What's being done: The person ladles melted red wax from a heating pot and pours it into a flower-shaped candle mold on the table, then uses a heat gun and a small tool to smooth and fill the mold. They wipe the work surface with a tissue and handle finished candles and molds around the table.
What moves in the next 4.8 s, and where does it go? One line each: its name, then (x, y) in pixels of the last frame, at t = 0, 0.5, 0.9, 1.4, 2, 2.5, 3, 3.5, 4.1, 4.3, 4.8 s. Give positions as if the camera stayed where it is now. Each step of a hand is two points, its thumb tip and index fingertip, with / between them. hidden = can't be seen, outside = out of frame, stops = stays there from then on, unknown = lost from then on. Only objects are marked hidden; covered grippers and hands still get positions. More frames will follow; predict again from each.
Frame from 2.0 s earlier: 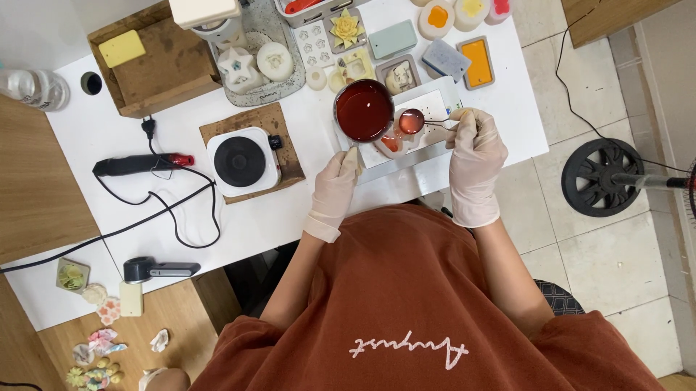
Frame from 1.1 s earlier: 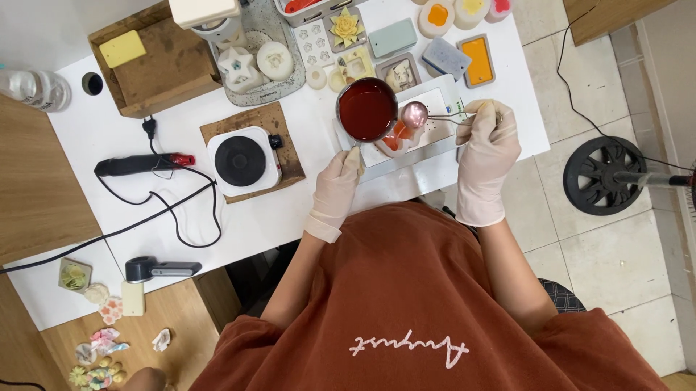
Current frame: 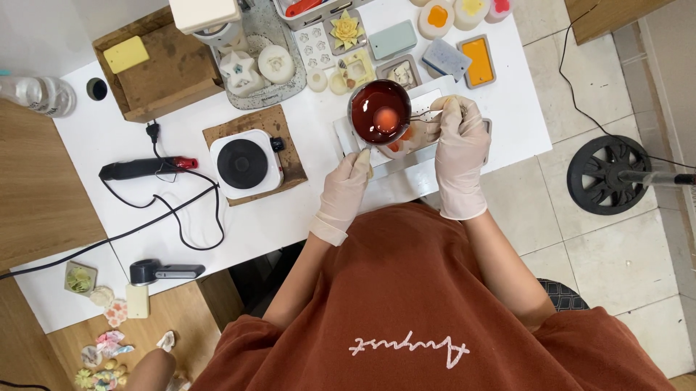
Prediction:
small metal wax pot: (380, 112) (373, 111) (367, 109) (366, 112) (361, 119) (370, 122) (375, 119) (371, 117) stops
small metal ladle spoon: (388, 119) (407, 123) (413, 124) (407, 123) (407, 120) (384, 119) (387, 124) (399, 122) (414, 124) stops
left hand: (366, 161)/(368, 165) (361, 156)/(364, 167) (353, 160)/(352, 155) (358, 161)/(359, 166) (357, 177)/(360, 161) (368, 171)/(369, 175) (373, 167)/(375, 179) (373, 169)/(373, 167) (365, 166)/(366, 169) (364, 167)/(366, 169) (364, 174)/(367, 160)
right hand: (451, 103)/(438, 105) (476, 107)/(461, 111) (475, 113)/(462, 116) (440, 137)/(437, 133) (476, 96)/(463, 100) (429, 103)/(422, 102) (441, 92)/(430, 98) (462, 86)/(448, 94) (470, 98)/(458, 104) (462, 107)/(455, 107) (448, 127)/(444, 124)

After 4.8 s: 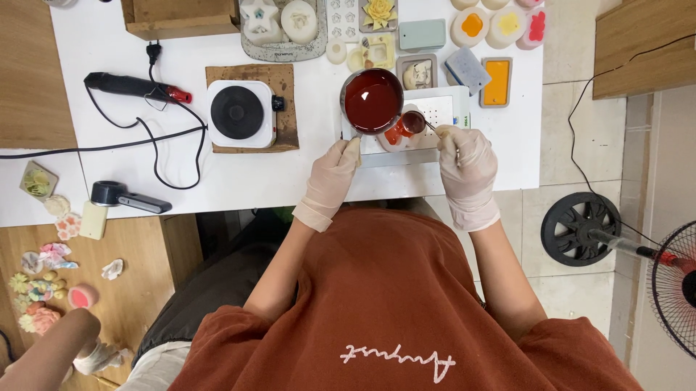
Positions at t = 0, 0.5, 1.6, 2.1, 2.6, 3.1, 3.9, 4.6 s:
small metal ladle spoon: (414, 122) (402, 103) (404, 110) (416, 121) (418, 115) (420, 111) (394, 113) (417, 118)
right hand: (447, 133)/(444, 130) (464, 104)/(452, 103) (474, 102)/(460, 103) (478, 119)/(466, 119) (451, 131)/(448, 130) (488, 116)/(474, 116) (451, 104)/(440, 104) (487, 115)/(472, 116)

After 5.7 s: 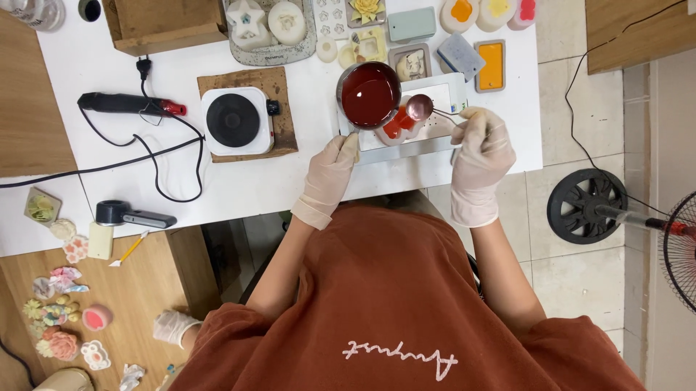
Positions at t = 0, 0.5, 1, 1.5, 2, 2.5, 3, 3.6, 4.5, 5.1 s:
small metal ladle spoon: (421, 108) (388, 97) (385, 103) (394, 103) (412, 113) (414, 110) (403, 97) (386, 106) (412, 113) (417, 112)
right hand: (477, 116)/(468, 116) (438, 102)/(432, 97) (444, 93)/(431, 93) (464, 91)/(450, 94) (477, 105)/(463, 107) (441, 134)/(439, 131) (472, 99)/(460, 98) (450, 94)/(436, 96) (484, 105)/(470, 107) (442, 137)/(438, 132)

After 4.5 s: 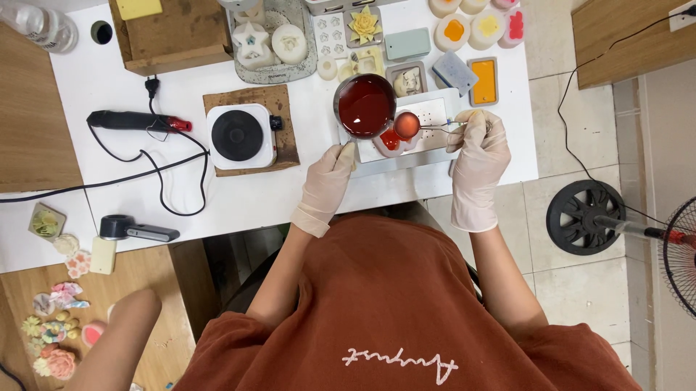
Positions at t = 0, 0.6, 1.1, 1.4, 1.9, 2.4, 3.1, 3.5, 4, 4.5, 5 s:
small metal ladle spoon: (409, 125) (413, 123) (403, 108) (385, 111) (384, 116) (403, 119) (417, 121) (415, 117) (384, 109) (387, 113) (406, 125)
right hand: (477, 116)/(463, 118) (438, 146)/(434, 142) (473, 106)/(459, 107) (430, 111)/(426, 108) (445, 102)/(431, 105) (473, 108)/(459, 110) (449, 137)/(446, 136) (475, 122)/(463, 122) (427, 109)/(421, 104) (450, 100)/(437, 102) (470, 117)/(457, 118)

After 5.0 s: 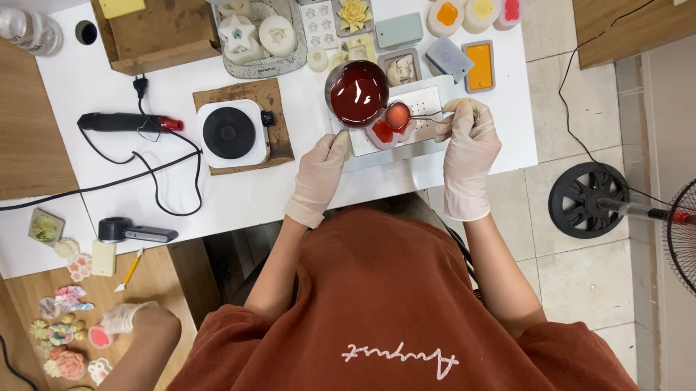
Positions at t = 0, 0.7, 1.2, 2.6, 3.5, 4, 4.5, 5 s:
small metal wax pot: (357, 92) (356, 94) (367, 92) (362, 90) (366, 95) (375, 97) (371, 94) (367, 90)
small metal ladle spoon: (399, 115) (400, 118) (387, 91) (403, 118) (388, 96) (379, 104) (387, 106) (404, 119)
left hand: (343, 151)/(348, 141) (345, 146)/(343, 152) (354, 150)/(354, 146) (348, 149)/(351, 140) (354, 148)/(352, 151) (363, 152)/(359, 152) (357, 143)/(356, 150) (351, 148)/(356, 137)
right hand: (464, 104)/(451, 107) (431, 138)/(425, 135) (434, 96)/(428, 91) (465, 107)/(453, 109) (436, 105)/(432, 102) (435, 92)/(424, 92) (457, 91)/(443, 93) (468, 111)/(456, 111)

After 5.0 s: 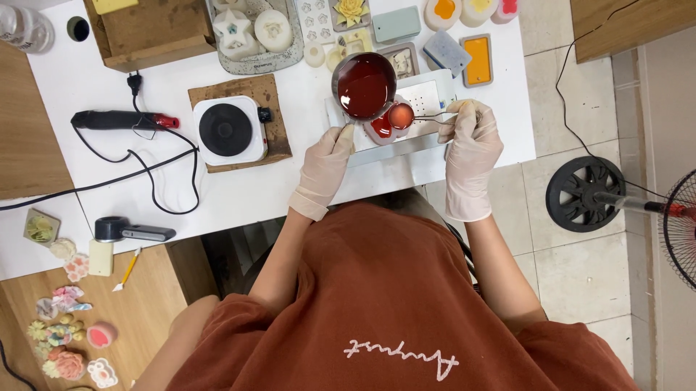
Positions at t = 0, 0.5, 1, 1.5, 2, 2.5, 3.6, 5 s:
small metal ladle spoon: (402, 115) (402, 110) (393, 94) (373, 95) (377, 99) (395, 112) (402, 106) (387, 101)
right hand: (466, 106)/(454, 107) (431, 129)/(430, 127) (457, 89)/(445, 88) (424, 84)/(414, 82) (445, 78)/(432, 81) (465, 96)/(450, 99) (456, 108)/(447, 106) (457, 86)/(443, 88)

